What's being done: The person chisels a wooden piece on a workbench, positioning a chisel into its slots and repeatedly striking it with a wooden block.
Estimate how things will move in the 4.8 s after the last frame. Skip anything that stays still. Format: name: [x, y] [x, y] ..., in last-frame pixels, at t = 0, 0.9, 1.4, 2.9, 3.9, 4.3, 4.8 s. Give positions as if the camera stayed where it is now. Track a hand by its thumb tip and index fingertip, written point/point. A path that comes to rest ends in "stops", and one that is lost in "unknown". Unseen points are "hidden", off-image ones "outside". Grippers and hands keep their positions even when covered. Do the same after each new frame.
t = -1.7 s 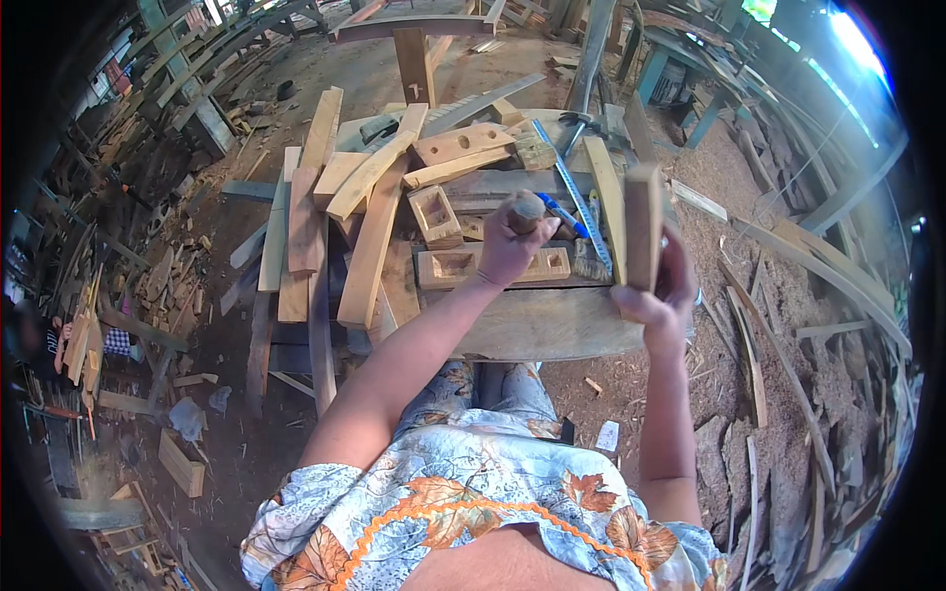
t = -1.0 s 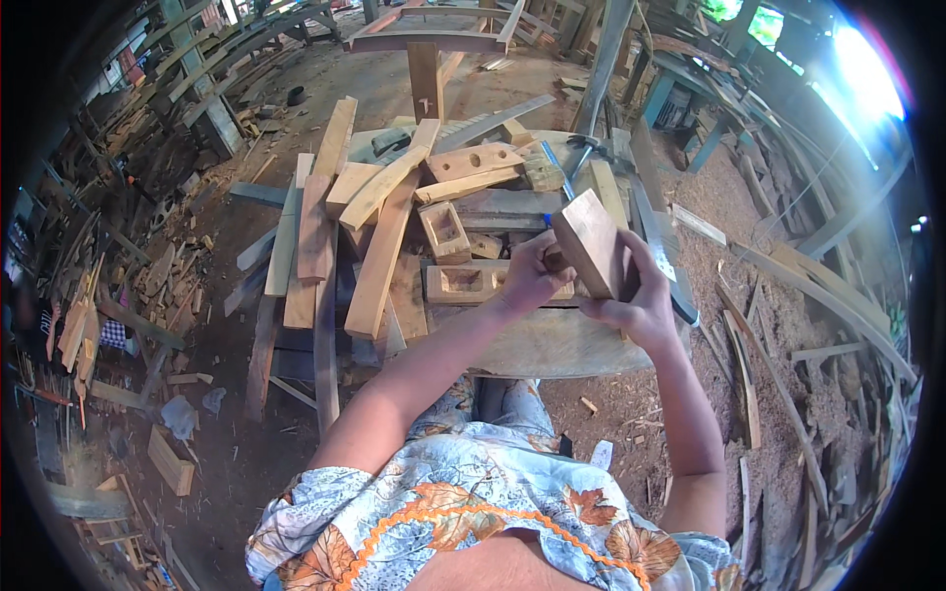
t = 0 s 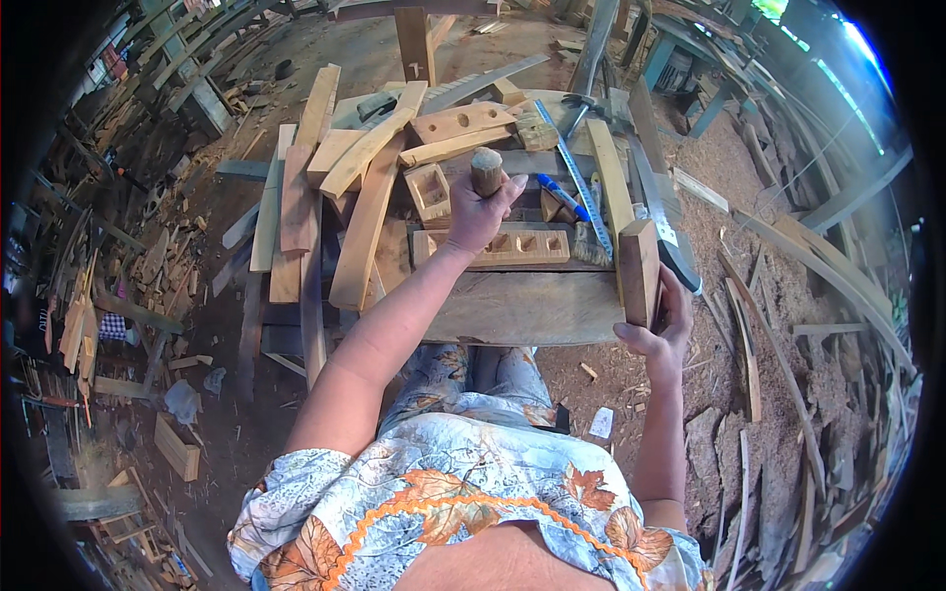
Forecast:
wooden-handled chisel: [486, 176] [507, 199] [456, 187] [510, 202] [469, 255] [431, 259] [445, 263]
solid rectangular wooden mallet block: [639, 273] [511, 128] [578, 176] [542, 177] [600, 285] stops
left hand: [523, 181]/[507, 189] [528, 209]/[526, 197] [496, 183]/[483, 188] [539, 206]/[534, 193] [497, 262]/[495, 233] [445, 261]/[442, 239] [468, 287]/[448, 267]
right hand: [623, 330]/[655, 265] [530, 209]/[550, 105] [585, 254]/[610, 164] [558, 243]/[582, 155] [597, 312]/[598, 284] stops

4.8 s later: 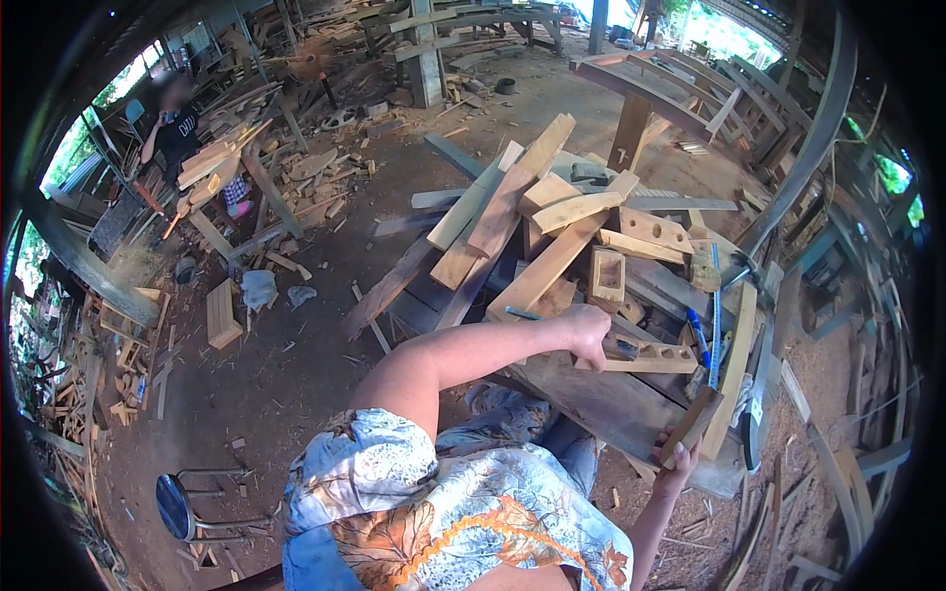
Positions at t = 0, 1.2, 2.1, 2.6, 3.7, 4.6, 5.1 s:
wooden-handled chisel: [585, 337] [415, 280] [583, 362] [598, 313] [667, 345] [691, 382] [638, 317]
solid rectangular wooden mallet block: [689, 426] [688, 425] [689, 428] [689, 428] [691, 408] [804, 375] [697, 419]
long wooden piece with four square slots: [633, 353] [440, 228] [625, 374] [608, 377] stops
left hand: [592, 367]/[585, 342] [420, 246]/[442, 250] [572, 388]/[579, 353] [606, 343]/[606, 322] [673, 374]/[672, 361] [685, 397]/[693, 387] [661, 340]/[651, 337]
right hand: [679, 443]/[690, 422] [679, 443]/[690, 421] [673, 447]/[687, 422] [675, 446]/[685, 424] [679, 430]/[700, 410] [748, 424]/[801, 363] [674, 445]/[704, 425]

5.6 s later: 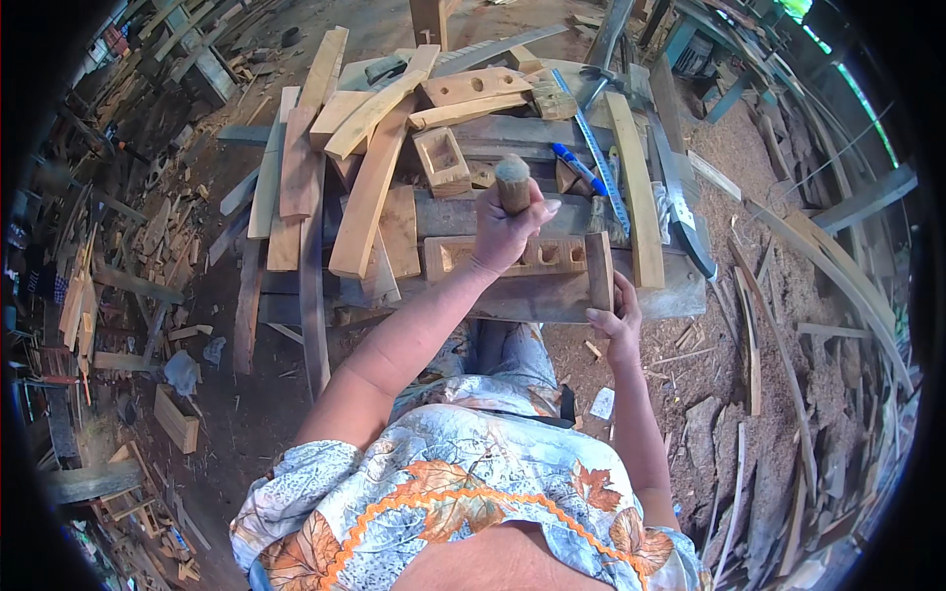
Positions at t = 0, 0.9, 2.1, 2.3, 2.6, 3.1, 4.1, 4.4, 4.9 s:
wooden-handled chisel: [513, 189] [590, 235] [555, 205] [563, 216] [574, 233] [527, 186] [475, 240] [450, 233] [470, 262]
solid rectangular wooden mallet block: [600, 273] [752, 222] [724, 197] [591, 209] [619, 222] [622, 267] [626, 278] stops
long wooden piece with four square slots: [508, 257] [508, 257] [508, 257] [508, 257] [508, 257] [508, 257] [511, 233] [504, 231] [513, 262]
left hand: [555, 208]/[540, 210] [600, 262]/[596, 246] [581, 224]/[570, 210] [584, 230]/[576, 215] [595, 246]/[588, 228] [543, 215]/[530, 203] [474, 270]/[465, 226] [467, 253]/[469, 209] [476, 287]/[476, 240]
right hand: [590, 315]/[609, 274] [685, 304]/[736, 201] [650, 292]/[708, 185] [604, 279]/[642, 175] [621, 294]/[659, 204] [606, 304]/[625, 270] [614, 317]/[625, 277] stops

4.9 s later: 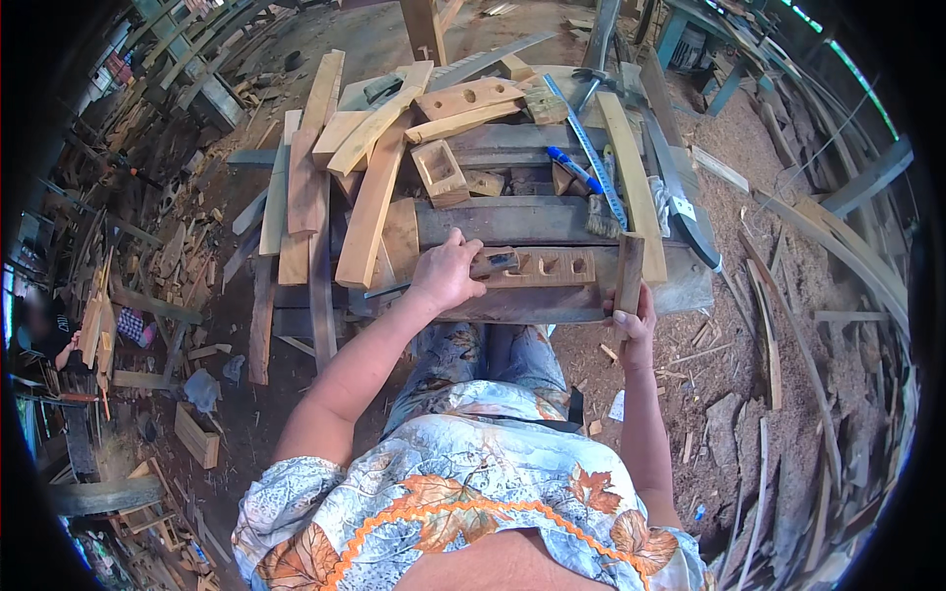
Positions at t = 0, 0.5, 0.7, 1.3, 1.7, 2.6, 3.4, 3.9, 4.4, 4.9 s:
wooden-handled chisel: [473, 269] [472, 261] [487, 206] [501, 196] [507, 200] [544, 233] [554, 201] [551, 228] [596, 245] [600, 228]
solid rectangular wooden mallet block: [630, 275] [630, 274] [629, 275] [630, 276] [629, 275] [569, 201] [599, 275] [627, 281] stops
left hand: [480, 293]/[478, 247] [491, 281]/[477, 241] [510, 239]/[494, 215] [543, 207]/[533, 214] [548, 215]/[537, 218] [573, 243]/[569, 222] [556, 217]/[543, 190] [557, 241]/[574, 218] [579, 238]/[600, 235] [582, 233]/[601, 229]
right hand: [617, 315]/[629, 273] [617, 315]/[630, 273] [617, 315]/[630, 273] [618, 314]/[628, 275] [618, 312]/[628, 275] [589, 280]/[611, 174] [596, 316]/[617, 271] [619, 318]/[627, 280] [620, 329]/[626, 283] [614, 330]/[625, 280]

